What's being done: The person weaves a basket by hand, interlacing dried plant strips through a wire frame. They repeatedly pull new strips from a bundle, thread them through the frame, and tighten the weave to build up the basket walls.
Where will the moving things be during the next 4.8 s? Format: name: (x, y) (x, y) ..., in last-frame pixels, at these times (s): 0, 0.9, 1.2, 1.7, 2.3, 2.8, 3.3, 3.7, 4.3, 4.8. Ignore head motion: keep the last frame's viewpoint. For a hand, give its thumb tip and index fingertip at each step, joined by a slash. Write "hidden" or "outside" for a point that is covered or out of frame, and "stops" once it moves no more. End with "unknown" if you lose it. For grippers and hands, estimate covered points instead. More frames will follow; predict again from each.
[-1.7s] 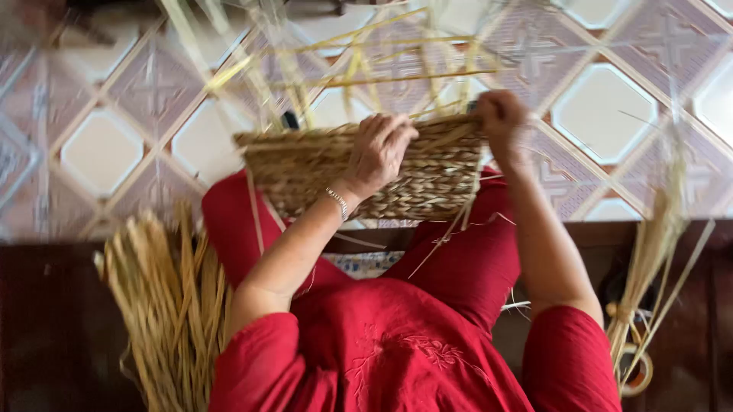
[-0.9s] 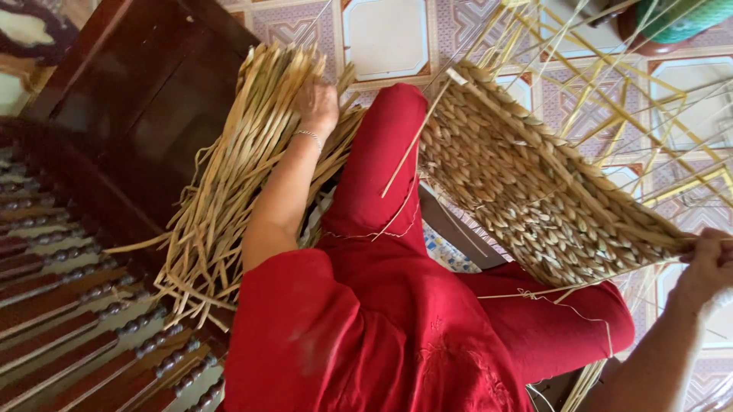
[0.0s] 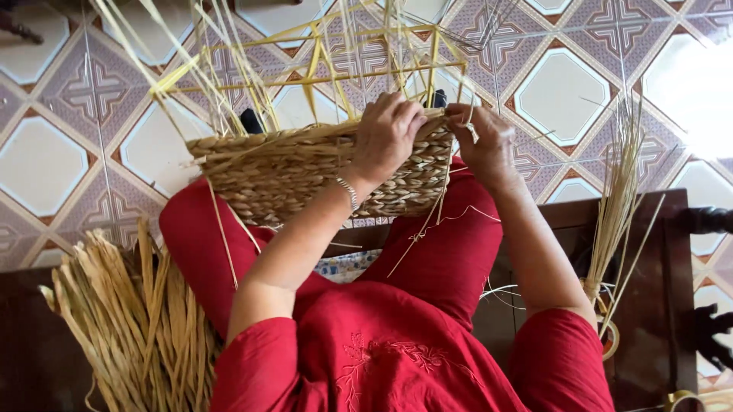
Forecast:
tan dried plant strip: (332, 130) (325, 149) (304, 90) (294, 105) (337, 167) (319, 166) (296, 120) (265, 128) (305, 161) (309, 156)
left hand: (427, 114)/(417, 113) (364, 146)/(357, 145) (405, 132)/(403, 129) (372, 101)/(386, 113) (347, 130)/(351, 128) (389, 163)/(385, 141) (401, 146)/(402, 145) (408, 103)/(399, 105) (369, 136)/(369, 116) (362, 139)/(365, 132)
right hand: (449, 121)/(453, 110) (434, 107)/(425, 104) (431, 106)/(426, 105) (424, 102)/(420, 105) (419, 106)/(420, 114) (416, 100)/(409, 106) (419, 111)/(419, 112) (424, 122)/(424, 116) (414, 122)/(409, 122) (415, 109)/(423, 96)

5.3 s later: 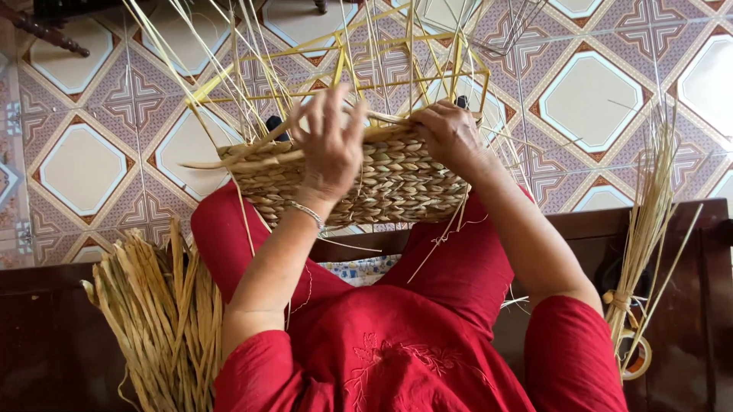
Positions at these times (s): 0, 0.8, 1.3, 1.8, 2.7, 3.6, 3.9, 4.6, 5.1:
woven basket on yellow wire frame: (346, 149) (341, 153) (347, 151) (350, 152) (358, 152) (364, 155) (369, 152) (364, 160) (370, 154)
tan dried plant strip: (304, 120) (310, 165) (323, 146) (338, 158) (299, 81) (314, 148) (323, 152) (330, 76) (352, 167)
left hand: (349, 116)/(356, 110) (400, 113)/(403, 93) (397, 149)/(397, 148) (347, 146)/(350, 146) (389, 140)/(389, 134) (339, 140)/(348, 134) (382, 187)/(373, 172) (382, 127)/(395, 98) (385, 145)/(386, 142)

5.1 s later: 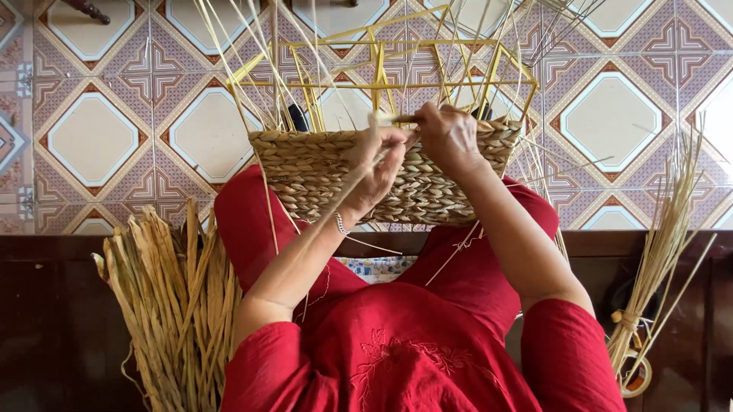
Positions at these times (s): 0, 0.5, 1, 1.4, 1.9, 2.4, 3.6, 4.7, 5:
tan dried plant strip: (364, 160) (373, 186) (375, 188) (377, 187) (366, 194) (394, 148) (341, 68) (338, 153) (361, 147)
long greenish dried plant strip: hidden hidden hidden (158, 300) (212, 231) (265, 192) (271, 218) (328, 176) (206, 153)
left hand: (401, 140)/(402, 137) (354, 129)/(362, 131) (185, 198)/(183, 195) (162, 238)/(140, 233) (275, 157)/(273, 142) (414, 135)/(402, 121) (386, 133)/(393, 124) (357, 179)/(353, 177) (322, 122)/(328, 114)
right hand: (421, 112)/(425, 120) (419, 116)/(419, 120) (438, 124)/(433, 123) (434, 122)/(434, 124) (426, 126)/(425, 126) (422, 134)/(427, 134) (417, 125)/(415, 125) (409, 121)/(405, 114) (398, 133)/(394, 127)

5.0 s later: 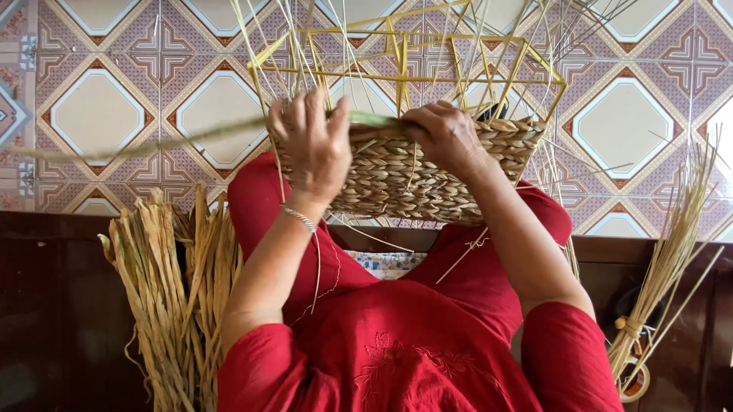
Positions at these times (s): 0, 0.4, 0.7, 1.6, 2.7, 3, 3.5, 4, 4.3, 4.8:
woven basket on yellow wire frame: (404, 143) (407, 144) (412, 143) (409, 148) (406, 138) (408, 139) (407, 141) (409, 136) (417, 133) (425, 137)
tan dried plant strip: (372, 137) (340, 134) (358, 132) (414, 127) (383, 140) (385, 139) (378, 143) (384, 136) (386, 134) (387, 146)
long greenish dried plant strip: (218, 132) (372, 38) (394, 32) (505, 79) (409, 108) (521, 129) (424, 128) (401, 110) (410, 106) (401, 124)
left hand: (337, 108)/(344, 100) (374, 115)/(392, 99) (396, 107)/(404, 102) (397, 113)/(399, 111) (383, 141)/(379, 127) (367, 136)/(363, 134) (350, 152)/(348, 154) (344, 142)/(344, 141) (331, 133)/(333, 130) (328, 154)/(329, 152)
right hand: (411, 125)/(408, 119) (421, 109)/(420, 103) (409, 122)/(416, 102) (451, 91)/(434, 98) (430, 103)/(430, 99) (430, 105)/(432, 99) (410, 111)/(410, 108) (421, 106)/(420, 97) (450, 95)/(454, 91) (443, 102)/(445, 91)

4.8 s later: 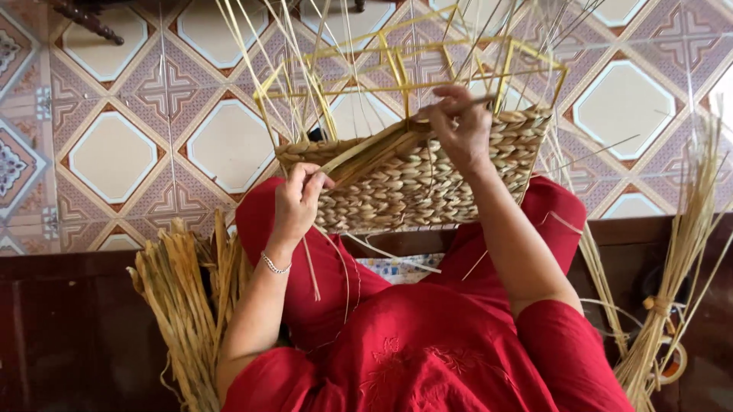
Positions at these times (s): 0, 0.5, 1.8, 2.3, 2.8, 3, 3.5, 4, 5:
long greenish dried plant strip: (389, 135) (384, 125) (281, 186) (280, 185) (276, 198) (269, 199) (226, 138) (181, 58) (303, 142)
left hand: (321, 172)/(322, 169) (319, 174)/(303, 159) (382, 145)/(381, 137) (352, 114)/(363, 115) (338, 140)/(344, 125) (338, 136)/(345, 133) (323, 134)/(330, 128) (369, 103)/(368, 91) (338, 168)/(343, 151)
right hand: (429, 109)/(430, 98) (438, 85)/(447, 74) (402, 123)/(401, 118) (405, 120)/(405, 114) (393, 121)/(392, 121) (400, 112)/(404, 110) (385, 129)/(379, 122) (392, 121)/(389, 119) (385, 113)/(391, 103)

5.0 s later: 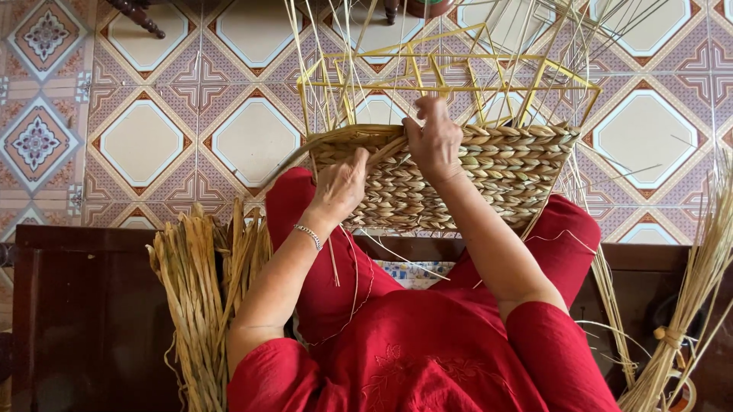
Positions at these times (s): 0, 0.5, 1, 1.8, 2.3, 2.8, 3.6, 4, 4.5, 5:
long greenish dried plant strip: (326, 140) (295, 168) (302, 175) (299, 173) (224, 118) (213, 106) (294, 148) (272, 157) (283, 163) (270, 181)
left hand: (358, 167)/(365, 151) (360, 116)/(366, 109) (373, 125)/(379, 126) (361, 160)/(355, 139) (356, 133)/(361, 122) (343, 107)/(348, 112) (345, 160)/(346, 155) (348, 124)/(344, 119) (361, 116)/(357, 114) (342, 140)/(331, 125)
right hand: (409, 117)/(417, 108) (396, 126)/(394, 122) (401, 125)/(399, 120) (392, 117)/(393, 106) (389, 126)/(384, 120) (393, 121)/(390, 117) (384, 117)/(388, 112) (380, 132)/(372, 126) (382, 127)/(381, 128) (370, 135)/(367, 132)

